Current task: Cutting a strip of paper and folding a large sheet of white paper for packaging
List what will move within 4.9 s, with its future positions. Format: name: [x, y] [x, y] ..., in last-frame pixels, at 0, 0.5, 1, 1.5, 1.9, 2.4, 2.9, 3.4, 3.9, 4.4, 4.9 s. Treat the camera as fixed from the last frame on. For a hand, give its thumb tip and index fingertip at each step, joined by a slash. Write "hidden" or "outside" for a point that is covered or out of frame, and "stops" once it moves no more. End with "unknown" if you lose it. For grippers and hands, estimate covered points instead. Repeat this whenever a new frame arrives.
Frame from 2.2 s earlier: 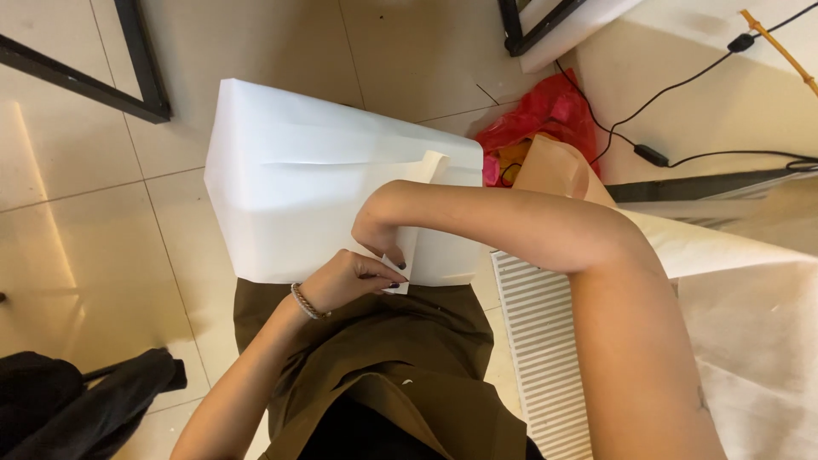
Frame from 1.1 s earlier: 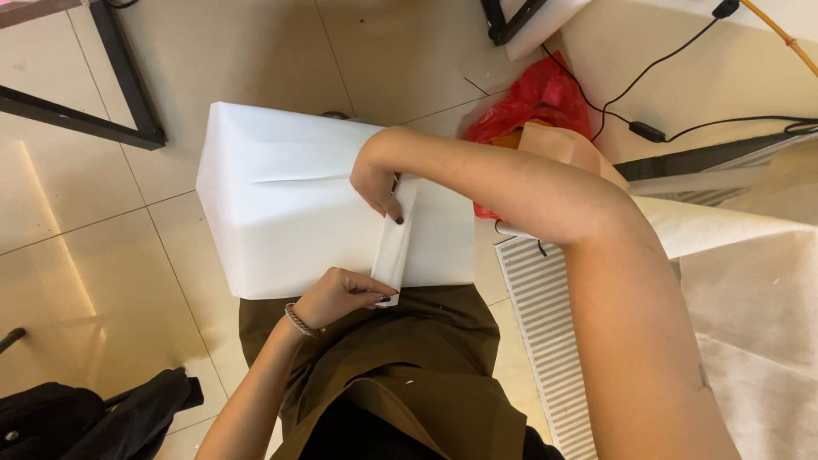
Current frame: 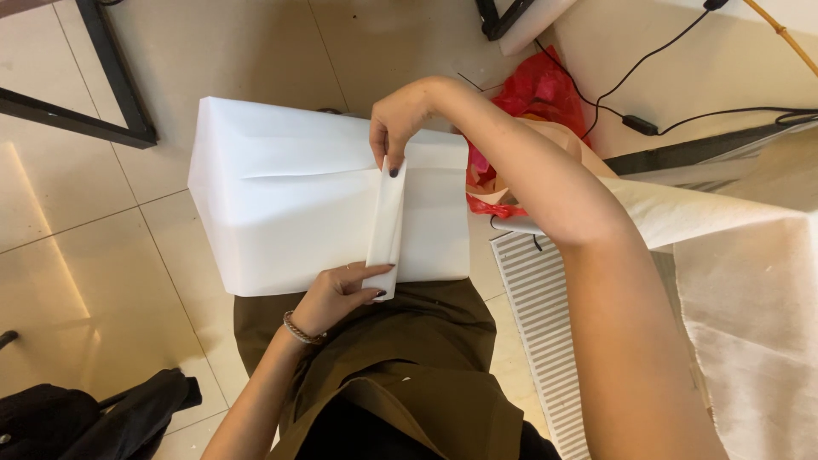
left hand: [377, 297]/[391, 271] [393, 277]/[401, 247] [403, 269]/[409, 241] [402, 259]/[394, 224] [405, 254]/[400, 218] [410, 255]/[406, 216] [413, 253]/[409, 214] [417, 248]/[410, 212] [430, 245]/[411, 210] [430, 245]/[417, 246] [428, 244]/[414, 247]
right hand: [397, 171]/[387, 169] [410, 167]/[394, 150] [423, 165]/[427, 124] [406, 240]/[405, 216] [412, 257]/[403, 235] [418, 264]/[410, 239] [419, 263]/[412, 237] [426, 259]/[422, 234] [430, 263]/[426, 235] [430, 260]/[424, 239] [430, 259]/[423, 242]

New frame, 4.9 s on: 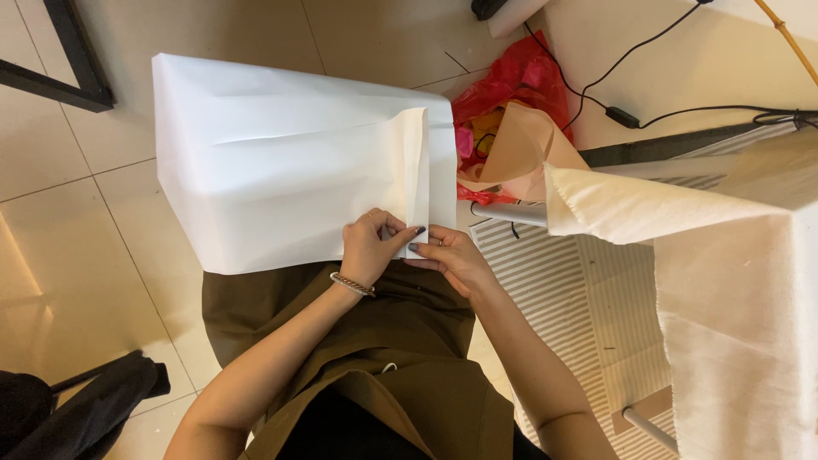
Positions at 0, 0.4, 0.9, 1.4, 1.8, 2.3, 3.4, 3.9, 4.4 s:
left hand: [417, 233]/[402, 235] [415, 233]/[402, 237] [417, 232]/[402, 235] [412, 232]/[399, 233] [412, 231]/[400, 231] [413, 227]/[401, 230] [415, 230]/[401, 233] [417, 231]/[401, 232] [444, 206]/[453, 178]

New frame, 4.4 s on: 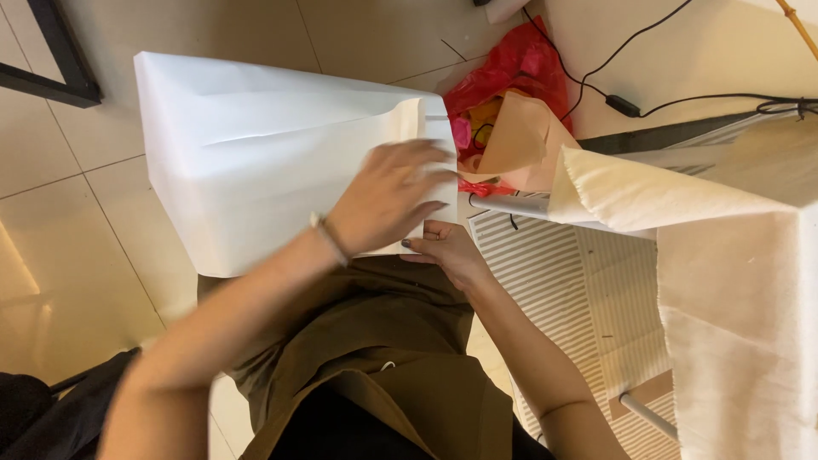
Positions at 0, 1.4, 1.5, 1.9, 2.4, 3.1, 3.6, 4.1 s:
left hand: [439, 203]/[449, 175] [350, 207]/[371, 193] [349, 208]/[371, 193] [400, 194]/[423, 172] [386, 173]/[413, 151] [400, 180]/[374, 133] [388, 136]/[395, 133] [386, 141]/[388, 131]
right hand: [413, 246]/[410, 232] [409, 257]/[417, 243] [408, 256]/[417, 242] [407, 255]/[416, 242] [408, 257]/[414, 243] stops

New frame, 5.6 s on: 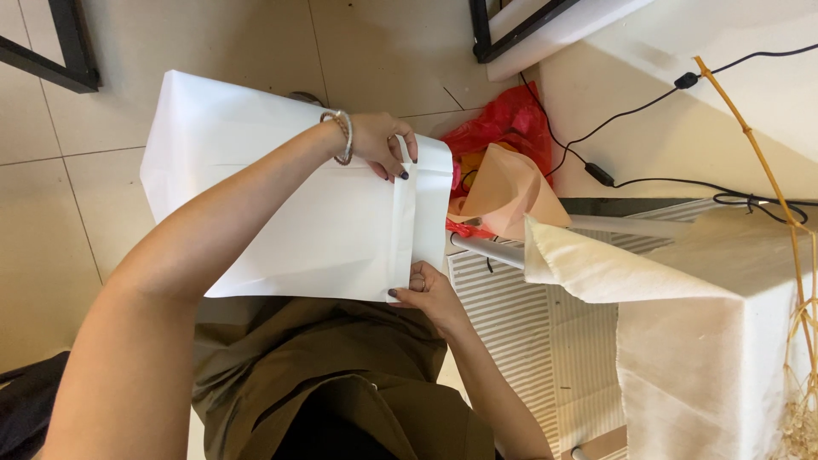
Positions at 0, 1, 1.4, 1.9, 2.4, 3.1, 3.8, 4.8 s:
left hand: [398, 180]/[410, 158] [374, 298]/[377, 289] [382, 308]/[381, 301] [385, 300]/[384, 304] [388, 298]/[385, 311] [388, 303]/[387, 314] [388, 302]/[388, 314] [401, 287]/[403, 294]
right hand: [396, 292]/[405, 277] [387, 288]/[387, 270] [386, 289]/[386, 271] [393, 287]/[385, 275] [402, 262]/[386, 257] [408, 217]/[394, 216] [412, 180]/[401, 184] [405, 247]/[402, 226]

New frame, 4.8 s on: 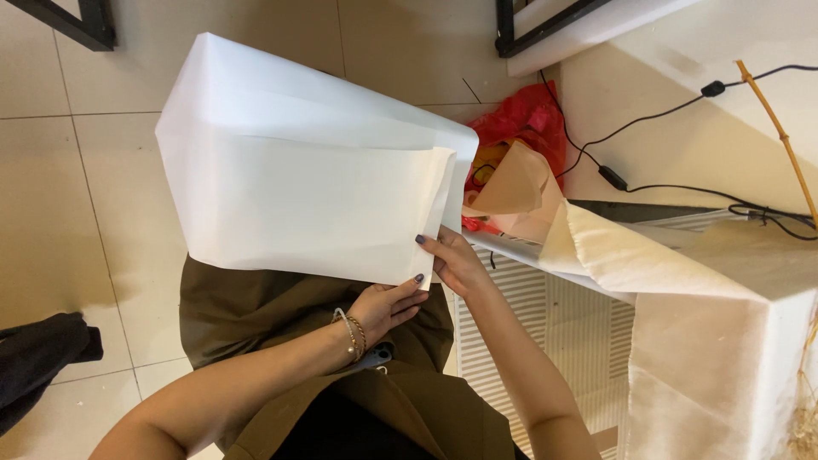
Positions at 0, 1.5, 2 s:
right hand: [424, 241]/[421, 220] [424, 187]/[424, 178] [425, 216]/[420, 207]

